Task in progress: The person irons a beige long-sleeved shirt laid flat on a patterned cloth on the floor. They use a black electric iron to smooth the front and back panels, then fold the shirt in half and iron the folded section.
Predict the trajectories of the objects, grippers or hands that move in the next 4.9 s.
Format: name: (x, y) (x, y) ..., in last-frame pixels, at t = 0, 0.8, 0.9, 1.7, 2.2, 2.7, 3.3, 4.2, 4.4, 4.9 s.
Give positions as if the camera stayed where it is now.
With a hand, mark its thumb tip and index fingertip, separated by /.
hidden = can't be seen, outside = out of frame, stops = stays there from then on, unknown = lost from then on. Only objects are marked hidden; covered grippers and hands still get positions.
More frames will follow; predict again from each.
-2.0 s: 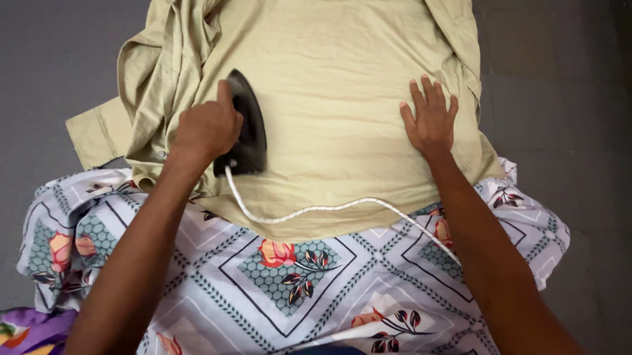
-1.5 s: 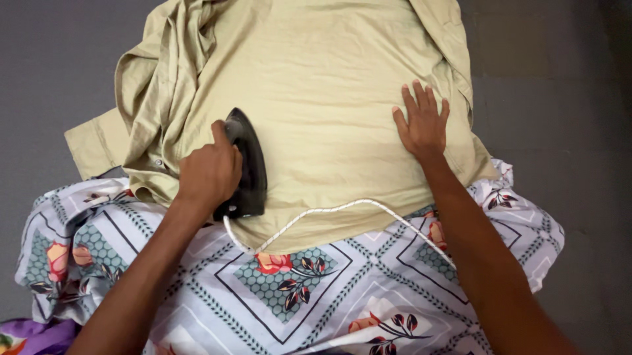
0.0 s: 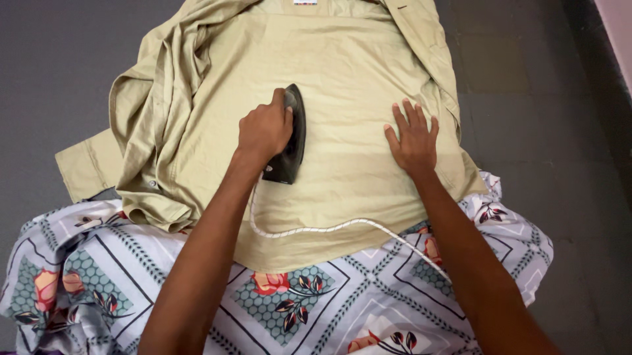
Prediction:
black electric iron with white cord: (285, 136) (286, 147) (288, 148) (296, 153) (352, 167) (398, 166) (407, 149) (402, 138) (394, 154) (385, 134)
left hand: (289, 109)/(280, 94) (290, 122)/(278, 107) (291, 123)/(279, 109) (255, 144)/(241, 119) (251, 152)/(237, 128) stops
right hand: (383, 123)/(393, 98) (371, 241)/(367, 232) (389, 249)/(388, 241) (286, 153)/(296, 111) (356, 167)/(356, 129) (406, 164)/(411, 130) (414, 144)/(420, 111) (407, 131)/(414, 98) (401, 150)/(406, 117) (391, 127)/(396, 95)

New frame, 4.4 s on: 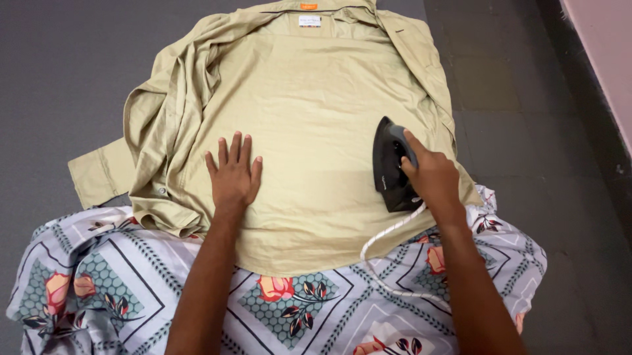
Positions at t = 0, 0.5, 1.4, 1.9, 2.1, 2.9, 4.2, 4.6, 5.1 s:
black electric iron with white cord: (396, 165) (387, 146) (403, 146) (410, 186) (411, 187) (402, 181) (374, 178) (367, 154) (358, 180)
right hand: (403, 161)/(407, 131) (393, 139)/(398, 110) (411, 139)/(416, 108) (421, 184)/(428, 154) (422, 182)/(427, 155) (410, 177)/(415, 147) (381, 176)/(384, 144) (373, 150)/(375, 119) (364, 177)/(364, 145)

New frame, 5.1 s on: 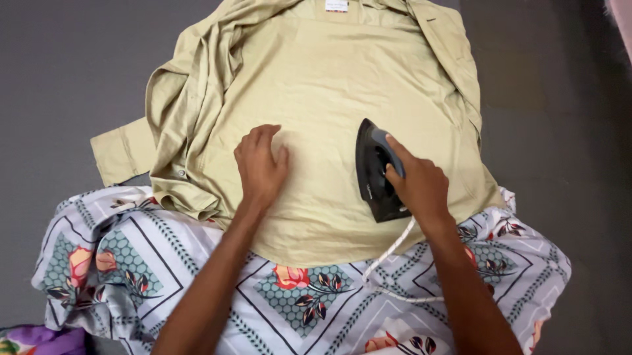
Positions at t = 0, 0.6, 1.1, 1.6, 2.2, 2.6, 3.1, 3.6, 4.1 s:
black electric iron with white cord: (380, 172) (383, 150) (383, 155) (381, 162) (378, 143) (377, 177) (371, 142) (365, 176) (361, 148)
left hand: (285, 147)/(279, 124) (346, 192)/(346, 175) (349, 196)/(347, 180) (301, 122)/(299, 118) (281, 147)/(265, 120) stops
right hand: (387, 168)/(389, 136) (390, 147)/(393, 114) (389, 151)/(392, 117) (386, 159)/(388, 124) (383, 138)/(387, 106) (383, 177)/(386, 143) (375, 135)/(380, 103) (369, 175)/(373, 140) (365, 145)/(369, 110)

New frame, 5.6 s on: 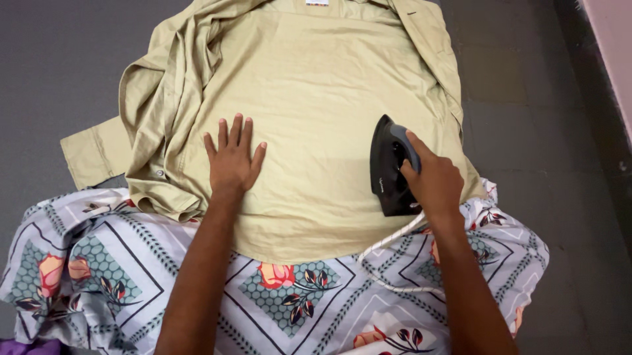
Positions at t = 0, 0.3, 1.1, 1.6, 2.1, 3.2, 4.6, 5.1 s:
black electric iron with white cord: (394, 167) (408, 140) (415, 169) (414, 146) (393, 160) (350, 150) (313, 140) (320, 186)
right hand: (403, 163)/(410, 132) (417, 132)/(425, 101) (426, 163)/(434, 134) (425, 139)/(435, 111) (400, 154)/(409, 124) (354, 145)/(356, 111) (315, 136)/(315, 101) (329, 189)/(324, 150)

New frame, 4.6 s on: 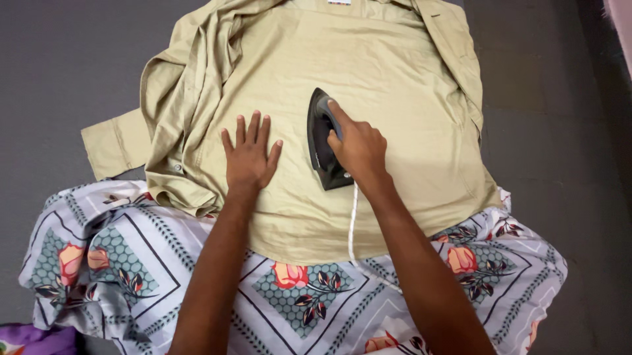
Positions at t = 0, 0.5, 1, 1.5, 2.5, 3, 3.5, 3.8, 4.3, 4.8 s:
black electric iron with white cord: (329, 139) (335, 185) (362, 142) (381, 178) (426, 160) (432, 148) (392, 170) (377, 145) (352, 181) (334, 144)
right hand: (331, 135)/(332, 100) (343, 188)/(340, 149) (370, 139)/(371, 104) (391, 179)/(393, 143) (438, 156)/(446, 125) (442, 140)/(452, 110) (398, 167)/(404, 135) (382, 138)/(387, 106) (356, 182)/(358, 145) (335, 138)/(337, 103)

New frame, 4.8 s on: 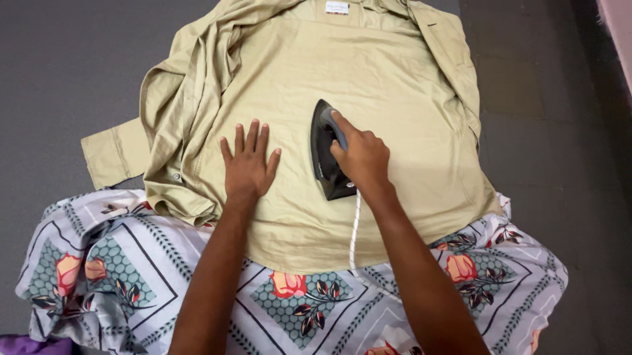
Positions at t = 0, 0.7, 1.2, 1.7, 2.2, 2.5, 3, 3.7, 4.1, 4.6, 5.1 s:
black electric iron with white cord: (333, 150) (317, 186) (301, 185) (285, 158) (291, 185) (291, 159) (294, 181) (274, 146) (280, 184) (269, 142) (275, 165)
left hand: (278, 151)/(263, 125) (324, 151)/(307, 127) (305, 170)/(297, 142) (291, 137)/(274, 115) (305, 168)/(284, 143) (303, 141)/(282, 112) (302, 160)/(291, 137) (278, 123)/(266, 100) (284, 164)/(274, 143) (271, 117)/(261, 99) (278, 142)/(269, 121)
right hand: (334, 144)/(336, 110) (339, 154)/(337, 138) (406, 145)/(429, 124) (408, 143)/(429, 124) stops

